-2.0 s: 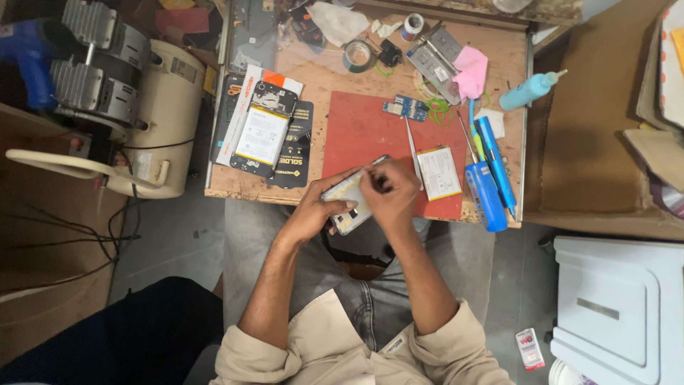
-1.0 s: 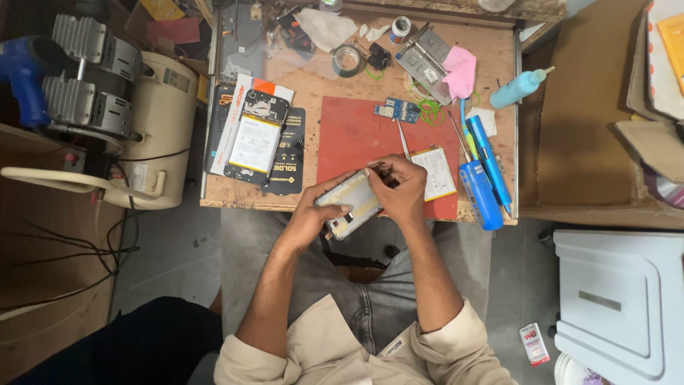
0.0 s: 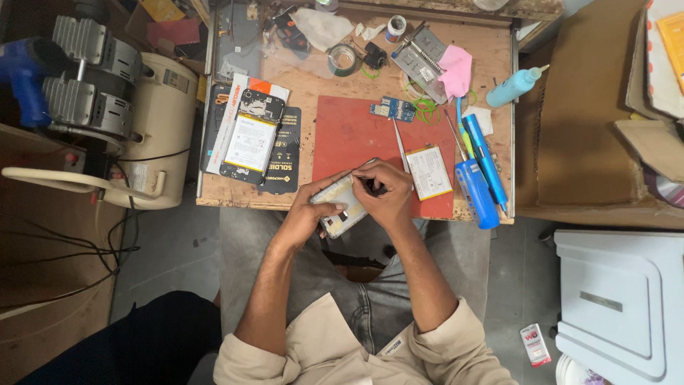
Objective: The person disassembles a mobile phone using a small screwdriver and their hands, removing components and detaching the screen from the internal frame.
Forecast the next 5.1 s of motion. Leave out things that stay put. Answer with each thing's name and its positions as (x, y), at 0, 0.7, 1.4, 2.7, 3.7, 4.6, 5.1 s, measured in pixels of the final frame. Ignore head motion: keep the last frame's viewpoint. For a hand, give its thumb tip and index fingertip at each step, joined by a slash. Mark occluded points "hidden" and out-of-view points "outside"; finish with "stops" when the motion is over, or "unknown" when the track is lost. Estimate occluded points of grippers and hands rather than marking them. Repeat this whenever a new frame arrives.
right hand: (354, 177)/(358, 172) (360, 171)/(364, 167) (358, 173)/(363, 170) (366, 164)/(369, 166) (384, 156)/(387, 156) stops

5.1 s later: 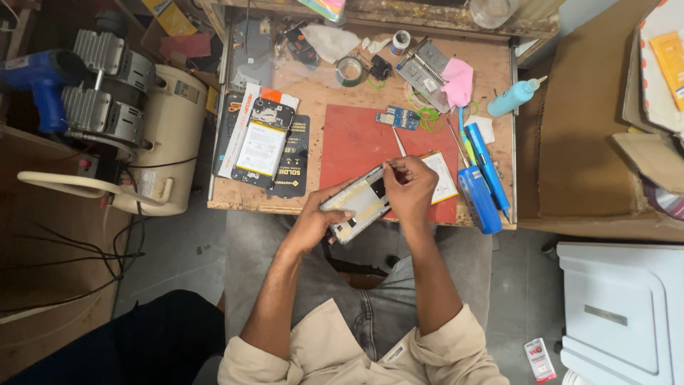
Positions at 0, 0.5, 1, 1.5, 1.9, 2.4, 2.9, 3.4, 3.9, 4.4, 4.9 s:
right hand: (385, 160)/(388, 163) (370, 174)/(374, 174) (383, 169)/(388, 169) (382, 169)/(385, 171) (373, 173)/(378, 175) stops

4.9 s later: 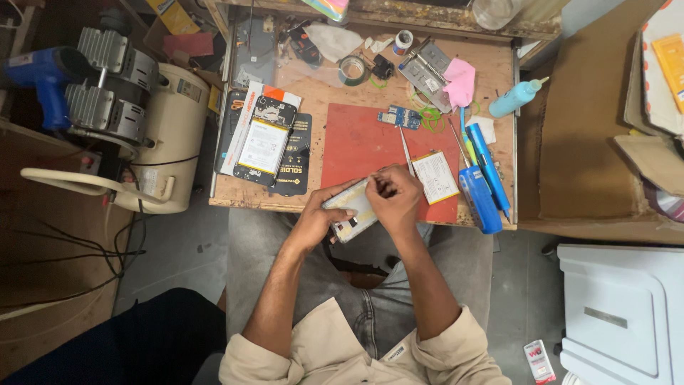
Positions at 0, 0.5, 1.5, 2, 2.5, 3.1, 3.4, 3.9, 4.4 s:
silver phone frame: (360, 206) (360, 206) (361, 207) (360, 207) (358, 206) (359, 204) (359, 207) (363, 209) (372, 216)
left hand: (351, 213)/(357, 184) (350, 215)/(359, 185) (351, 215)/(360, 185) (351, 215)/(358, 185) (349, 213)/(357, 186) (347, 214)/(353, 187) (341, 230)/(339, 192) (333, 248)/(337, 183) (334, 252)/(344, 190)
right hand: (371, 177)/(377, 179) (368, 182)/(374, 184) (373, 177)/(379, 180) (366, 183)/(371, 185) (356, 189)/(361, 189) (386, 175)/(387, 173) (443, 184)/(445, 178) (417, 177)/(425, 160) (406, 191)/(413, 178)

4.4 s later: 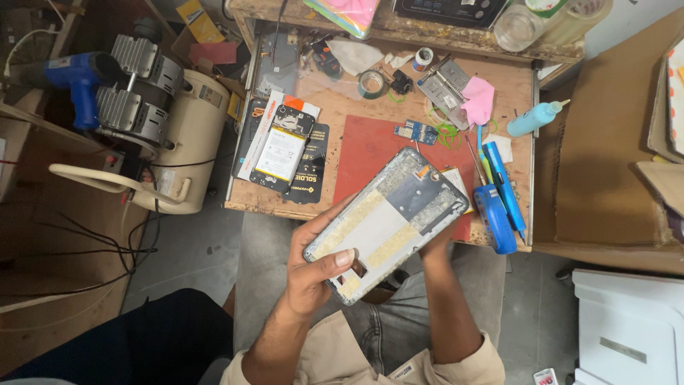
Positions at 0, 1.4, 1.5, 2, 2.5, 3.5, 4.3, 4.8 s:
silver phone frame: (385, 225) (409, 217) (415, 224) (403, 240) (398, 243) (397, 233) (369, 230) (368, 232)
left hand: (347, 257)/(358, 198) (377, 235)/(371, 187) (369, 222)/(373, 193) (370, 224)/(375, 215) (369, 224)/(371, 222) (373, 233)/(377, 225) (359, 212)/(358, 205) (367, 223)/(359, 205)
right hand: (418, 203)/(426, 190) (424, 218)/(422, 212) (424, 223)/(422, 220) (411, 231)/(411, 232) (404, 237)/(401, 228) (408, 226)/(408, 223) (375, 200)/(376, 193) (368, 208)/(368, 201)

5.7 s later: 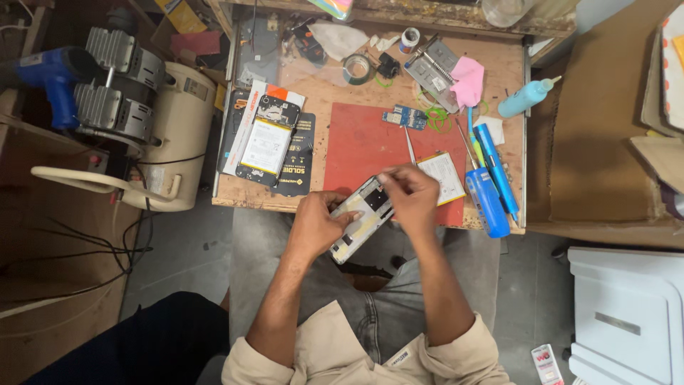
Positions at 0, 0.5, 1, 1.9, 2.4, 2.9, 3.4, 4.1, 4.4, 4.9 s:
right hand: (384, 174)/(384, 171) (386, 173)/(389, 172) (372, 185)/(374, 181) (380, 175)/(384, 174) (376, 181)/(381, 181) (376, 177)/(383, 176) (378, 174)/(384, 174) (379, 172)/(384, 169) (378, 169)/(383, 168) (376, 171)/(385, 174)

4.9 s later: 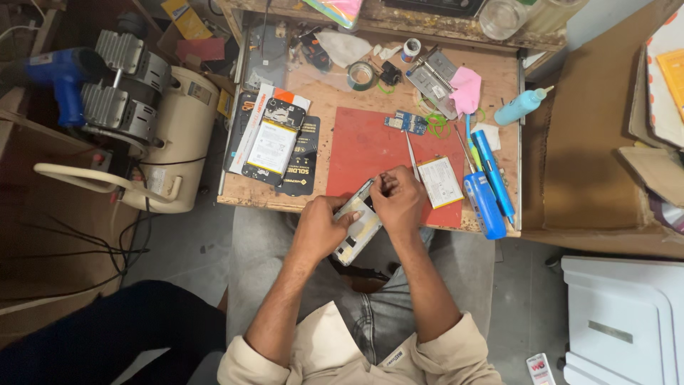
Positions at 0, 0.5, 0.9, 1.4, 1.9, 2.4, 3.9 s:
silver phone frame: (361, 221) (360, 220) (353, 191) (358, 213) stops
left hand: (359, 214)/(353, 203) (359, 213)/(348, 203) (359, 203)/(356, 184) (357, 216)/(363, 187) (364, 194)/(370, 162) (360, 201)/(365, 165) (353, 190)/(360, 173)
right hand: (376, 176)/(385, 179) (384, 173)/(390, 173) (419, 166)/(420, 161) (350, 199)/(352, 192) (345, 185)/(351, 180) (339, 184)/(342, 180) (339, 183)/(345, 181)

